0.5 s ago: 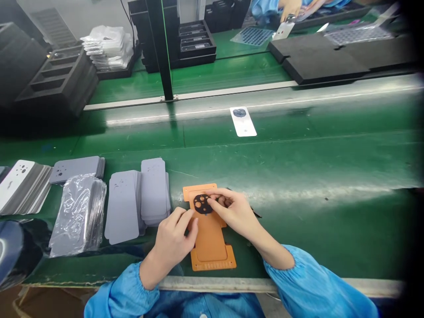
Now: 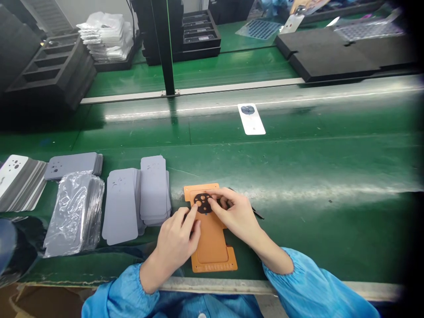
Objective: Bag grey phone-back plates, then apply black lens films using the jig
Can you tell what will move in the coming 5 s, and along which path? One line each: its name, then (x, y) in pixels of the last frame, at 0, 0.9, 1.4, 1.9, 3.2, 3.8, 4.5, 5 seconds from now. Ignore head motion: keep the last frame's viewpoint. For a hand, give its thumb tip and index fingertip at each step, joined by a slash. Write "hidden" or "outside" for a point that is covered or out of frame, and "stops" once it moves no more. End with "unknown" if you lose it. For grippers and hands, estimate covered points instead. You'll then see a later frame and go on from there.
round black lens film: (203, 203) (203, 204) (197, 211) (197, 211) hidden hidden hidden (173, 212)
grey and white phone-back plate: (154, 186) (154, 186) (154, 186) (165, 188) (203, 230) (197, 225) (200, 233) (183, 238)
left hand: (195, 221)/(198, 206) (195, 222)/(198, 211) (194, 231)/(195, 240) (194, 234)/(193, 246) (209, 260)/(184, 200) (210, 259)/(186, 201) (198, 235)/(197, 226) (185, 222)/(191, 217)
right hand: (211, 200)/(205, 195) (216, 196)/(208, 192) (165, 187)/(169, 175) (169, 177)/(169, 165) (217, 223)/(207, 191) (195, 233)/(189, 204) (215, 228)/(215, 209) (208, 239)/(202, 218)

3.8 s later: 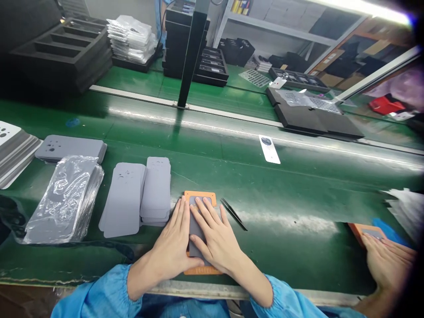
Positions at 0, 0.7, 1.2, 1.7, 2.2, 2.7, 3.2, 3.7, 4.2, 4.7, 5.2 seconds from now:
round black lens film: hidden hidden (191, 208) (198, 147) (185, 129) (195, 134) stops
round black lens film: hidden hidden hidden hidden hidden hidden hidden (140, 255) (150, 260) (149, 266) (152, 287)
grey and white phone-back plate: (198, 226) (203, 234) (194, 234) (202, 161) (188, 139) (196, 144) stops
left hand: (201, 262)/(191, 203) (197, 236)/(197, 228) (191, 221)/(194, 218) (192, 222)/(192, 222) (189, 236)/(182, 197) (173, 225)/(170, 201) (142, 304)/(152, 296) (140, 272)/(152, 256) (159, 271)/(158, 282) outside outside
right hand: (191, 235)/(189, 207) (211, 232)/(212, 215) (207, 240)/(203, 221) (210, 166)/(211, 159) (200, 145)/(202, 144) (187, 253)/(186, 261) (173, 252)/(164, 257) (196, 266)/(192, 278) (167, 257)/(161, 259) (163, 266)/(162, 266) (167, 291)/(164, 290)

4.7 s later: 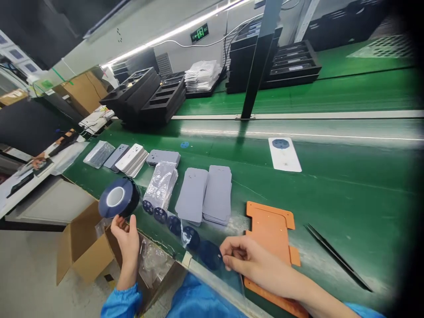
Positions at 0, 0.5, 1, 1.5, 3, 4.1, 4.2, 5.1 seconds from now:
roll of lens film tape: (118, 198) (116, 190) (121, 190) stops
round black lens film: (210, 254) (212, 273) (205, 253) (232, 232) (278, 224) (277, 224) (277, 223) (270, 224)
left hand: (133, 215)/(119, 215) (120, 205)/(102, 203) (206, 257)/(210, 250) (218, 241)/(231, 238) (258, 237)/(266, 227) (260, 238)/(265, 226) (259, 238)/(265, 227) (255, 241)/(267, 232)
right hand: (223, 259)/(222, 261) (226, 283)/(223, 282) (223, 262)/(214, 258) (239, 228)/(234, 235) (284, 221)/(273, 216) (287, 223)/(272, 217) (289, 223)/(272, 217) (292, 227)/(279, 212)

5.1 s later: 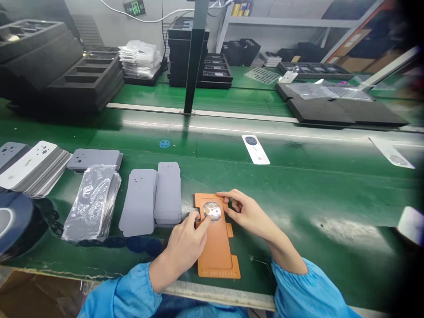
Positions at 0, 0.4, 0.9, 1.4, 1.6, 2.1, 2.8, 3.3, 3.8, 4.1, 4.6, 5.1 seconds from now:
round black lens film: (212, 211) (209, 215) (209, 215) hidden hidden hidden hidden hidden hidden hidden (196, 212) (205, 143)
grey and white phone-back plate: (168, 192) (167, 192) (194, 180) (217, 232) (218, 234) (215, 236) (213, 235) (214, 236) (218, 241) (210, 242) (202, 238) (207, 153)
left hand: (202, 229)/(210, 217) (203, 232)/(207, 233) (204, 232)/(201, 244) (215, 244)/(204, 233) (212, 245)/(207, 244) (207, 242)/(203, 230) (206, 243)/(204, 214) (207, 242)/(204, 212) (210, 232)/(205, 219) (202, 222)/(204, 226) (199, 219)/(201, 227) (192, 219)/(201, 234)
right hand: (225, 207)/(217, 197) (173, 190)/(178, 176) (201, 181)/(201, 177) (227, 240)/(229, 240) (228, 241)/(227, 233) (224, 219)/(211, 206) (217, 227)/(205, 206) (223, 225)/(213, 205) (229, 239)/(222, 219) (219, 247)/(208, 226) (217, 236)/(214, 217) (216, 153)/(217, 152)

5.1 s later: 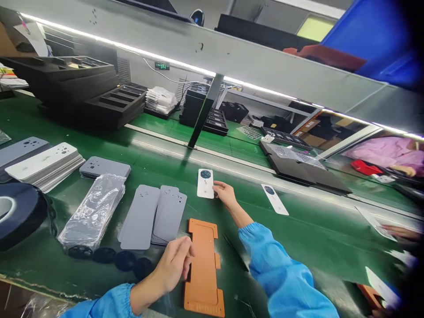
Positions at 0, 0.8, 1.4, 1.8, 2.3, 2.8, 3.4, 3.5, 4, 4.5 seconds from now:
round black lens film: (205, 174) (214, 176) stops
round black lens film: hidden (144, 270) (144, 270) (141, 282) (130, 279) (134, 285) (204, 253) (202, 252) (208, 237) (207, 235)
left hand: (190, 238)/(193, 257) (181, 232)/(190, 250) (143, 291)/(145, 304) (140, 296)/(136, 274) (123, 289)/(127, 289) (123, 286)/(135, 283) (196, 261)/(208, 251) (194, 259)/(205, 249) (198, 248)/(199, 231) (195, 254)/(201, 237)
right hand: (212, 184)/(212, 183) (173, 314)/(167, 311) (177, 301)/(175, 310) outside/(155, 279) outside/(140, 285) (183, 306)/(162, 273) (211, 236)/(201, 236) (205, 241)/(198, 234) (215, 238)/(211, 241) (212, 237)/(210, 229)

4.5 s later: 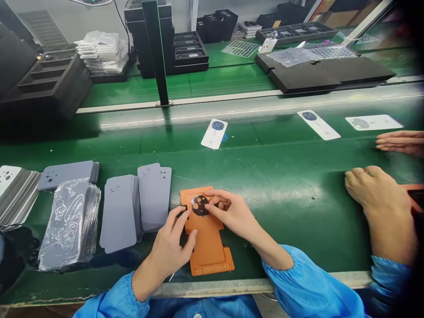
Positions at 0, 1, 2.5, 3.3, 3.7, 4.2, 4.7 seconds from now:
grey and white phone-back plate: (156, 196) (156, 196) (156, 196) (176, 237) (178, 238) (206, 232) (204, 232)
left hand: (191, 230)/(192, 210) (197, 232)/(193, 208) outside (186, 287)/(155, 241) (166, 260)/(177, 258) (177, 284)/(184, 261) (186, 269)/(186, 248)
right hand: (205, 206)/(203, 196) (207, 205)/(200, 196) (175, 198)/(176, 189) (175, 206)/(173, 193) (181, 210)/(175, 190) (205, 201)/(193, 197) (209, 206)/(195, 191)

